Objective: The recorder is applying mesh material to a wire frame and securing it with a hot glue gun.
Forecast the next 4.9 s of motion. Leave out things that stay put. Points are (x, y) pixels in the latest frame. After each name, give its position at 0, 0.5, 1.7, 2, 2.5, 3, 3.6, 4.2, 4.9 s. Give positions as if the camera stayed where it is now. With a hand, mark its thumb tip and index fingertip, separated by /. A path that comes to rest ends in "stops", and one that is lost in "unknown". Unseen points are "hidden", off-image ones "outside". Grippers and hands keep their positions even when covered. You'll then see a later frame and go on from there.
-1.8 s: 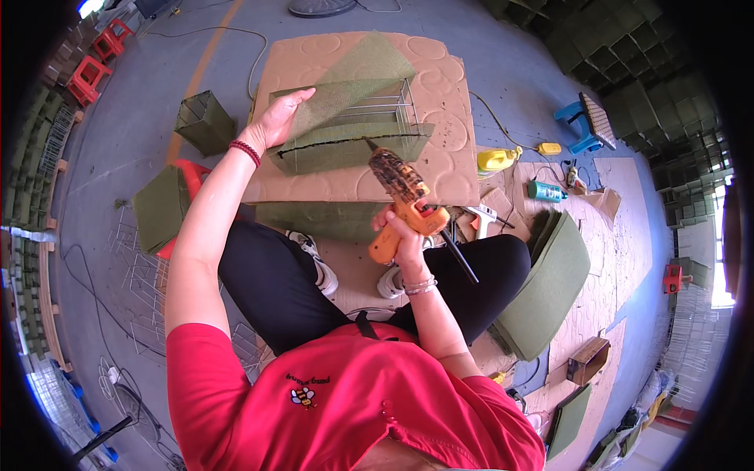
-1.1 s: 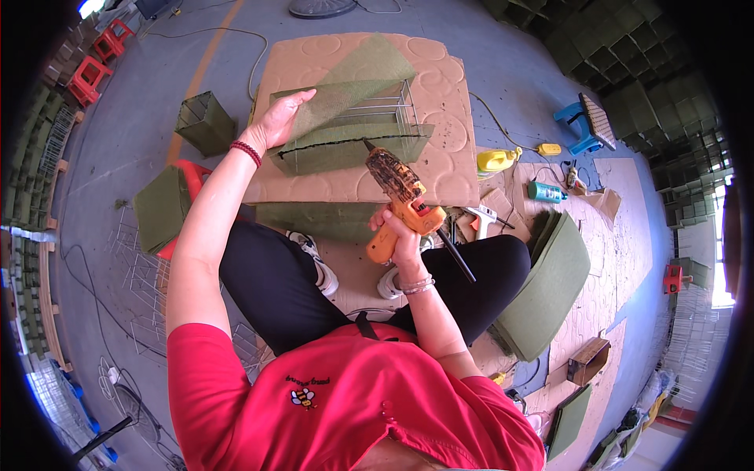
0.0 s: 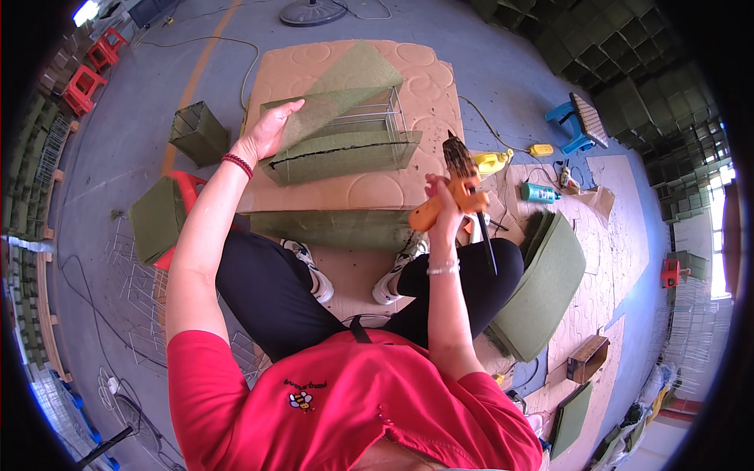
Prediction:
orange hot glue gun: (461, 186) (441, 151) (439, 158) stops
left hand: (300, 100)/(318, 109) (300, 104)/(318, 109) (311, 113)/(329, 116) (325, 127)/(340, 123) (345, 149)/(359, 138) (399, 141)/(408, 122) (398, 114)/(403, 111) (397, 152)/(406, 147) (395, 158)/(400, 155)
right hand: (441, 182)/(437, 179) (436, 168)/(456, 154) (415, 139)/(416, 138) (414, 134)/(415, 136) (421, 130)/(413, 130) (405, 132)/(412, 135) (398, 131)/(412, 135) (408, 134)/(406, 135) (403, 134)/(400, 132)

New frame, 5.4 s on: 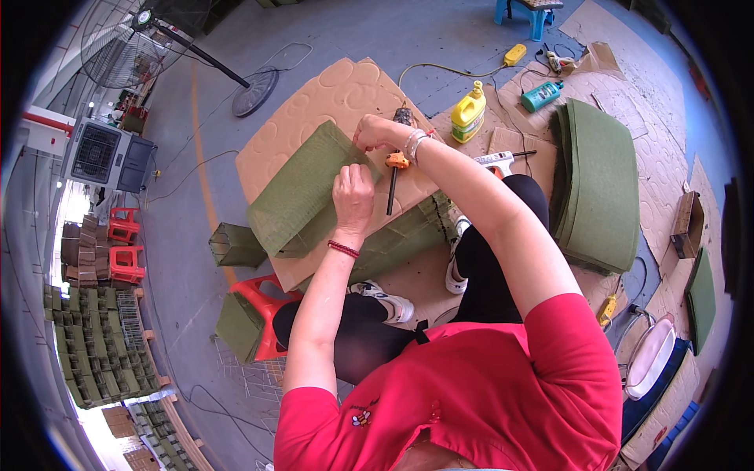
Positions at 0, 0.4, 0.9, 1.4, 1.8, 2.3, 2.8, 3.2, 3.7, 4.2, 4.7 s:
wire frame wrapped in green mesh: (311, 187) (308, 187) (305, 189) (309, 189) (310, 188) (313, 188) (313, 187) (308, 190) (307, 198) (302, 203) (298, 206)
left hand: (363, 179)/(363, 171) (363, 176)/(363, 175) (365, 178)/(363, 173) (335, 191)/(346, 194) (348, 178)/(357, 185) (352, 181)/(362, 188) (296, 230)/(313, 233) (270, 241)/(283, 249) (284, 256)/(293, 261) (286, 259)/(295, 270) (313, 256)/(307, 266)
right hand: (359, 151)/(362, 150) (361, 157)/(374, 155) (366, 164)/(372, 159) (371, 160)/(379, 158) (372, 158)/(379, 156) (373, 159)/(381, 158) (371, 157)/(379, 158) (370, 156)/(380, 158) (367, 154)/(376, 157) (313, 255)/(301, 246) (296, 254)/(288, 254)

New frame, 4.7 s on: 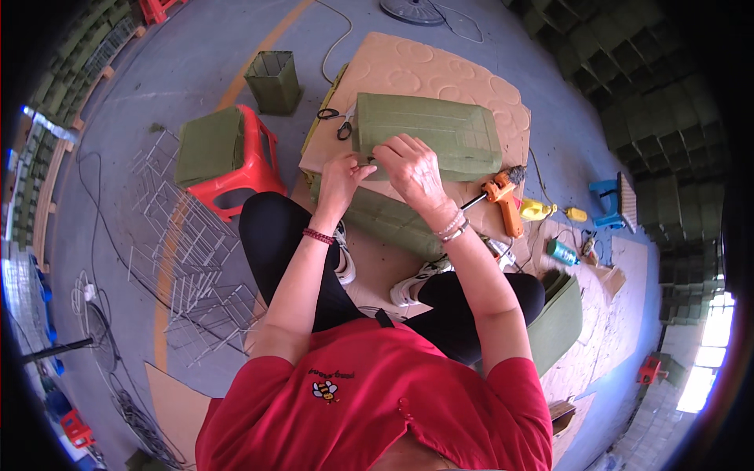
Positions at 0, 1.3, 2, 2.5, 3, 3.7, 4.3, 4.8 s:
wire frame wrapped in green mesh: (426, 135) (430, 137) (430, 137) (432, 138) (436, 136) (439, 137) stops
left hand: (372, 172)/(356, 173) (392, 164)/(377, 166) (394, 163)/(379, 164) (388, 165)/(380, 163) (386, 162)/(380, 162) (385, 158)/(370, 162) stops
right hand: (387, 163)/(383, 155) (401, 172)/(394, 160) (401, 169)/(393, 159) (399, 171)/(392, 162) (398, 175)/(392, 163) (401, 164)/(398, 168) stops

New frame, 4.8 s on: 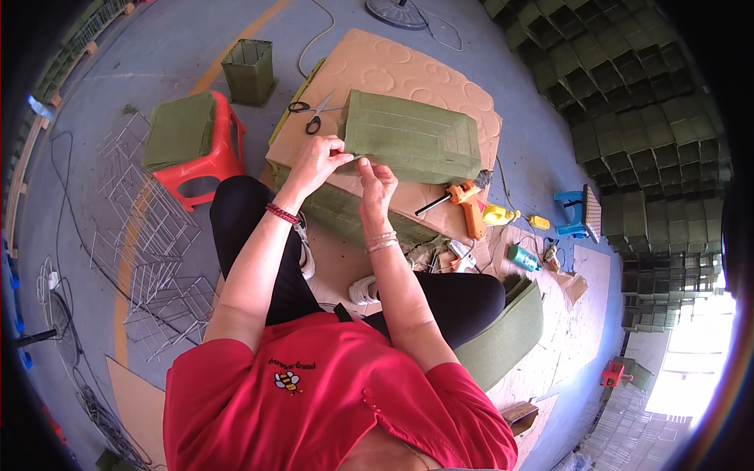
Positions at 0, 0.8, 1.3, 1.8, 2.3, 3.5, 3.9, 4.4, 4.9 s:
left hand: (349, 158)/(334, 158) (349, 159)/(333, 160) (348, 159)/(332, 159) (342, 158)/(334, 158) (373, 166)/(387, 127) unknown
right hand: (362, 158)/(360, 165) (372, 160)/(367, 166) (368, 160)/(363, 166) (362, 158)/(359, 164) (362, 158)/(360, 166) (370, 159)/(365, 165) (385, 162)/(381, 171) (384, 159)/(379, 168) (391, 158)/(385, 165)

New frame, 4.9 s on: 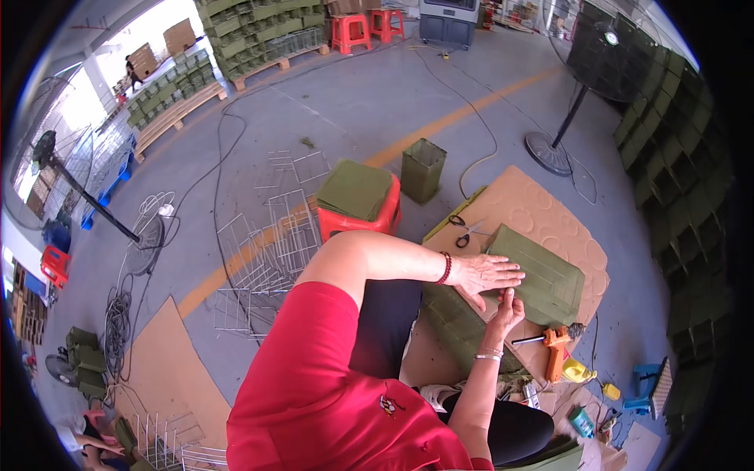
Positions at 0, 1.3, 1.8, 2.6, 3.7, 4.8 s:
right hand: (511, 288)/(504, 292) (515, 294)/(508, 299) (512, 294)/(506, 297) (522, 300)/(516, 302) (532, 304)/(525, 308) (542, 309)/(534, 311)

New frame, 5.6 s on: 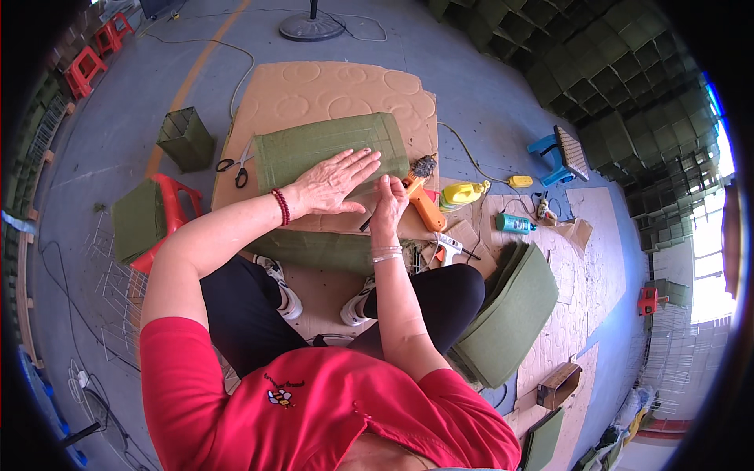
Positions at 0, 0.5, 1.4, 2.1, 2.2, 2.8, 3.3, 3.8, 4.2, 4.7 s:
right hand: (386, 175)/(381, 179) (393, 175)/(387, 179) (403, 170)/(403, 171) (421, 166)/(416, 157) (418, 157)/(428, 144) (372, 166)/(391, 138) (356, 189)/(378, 148) (357, 183)/(378, 146) unknown

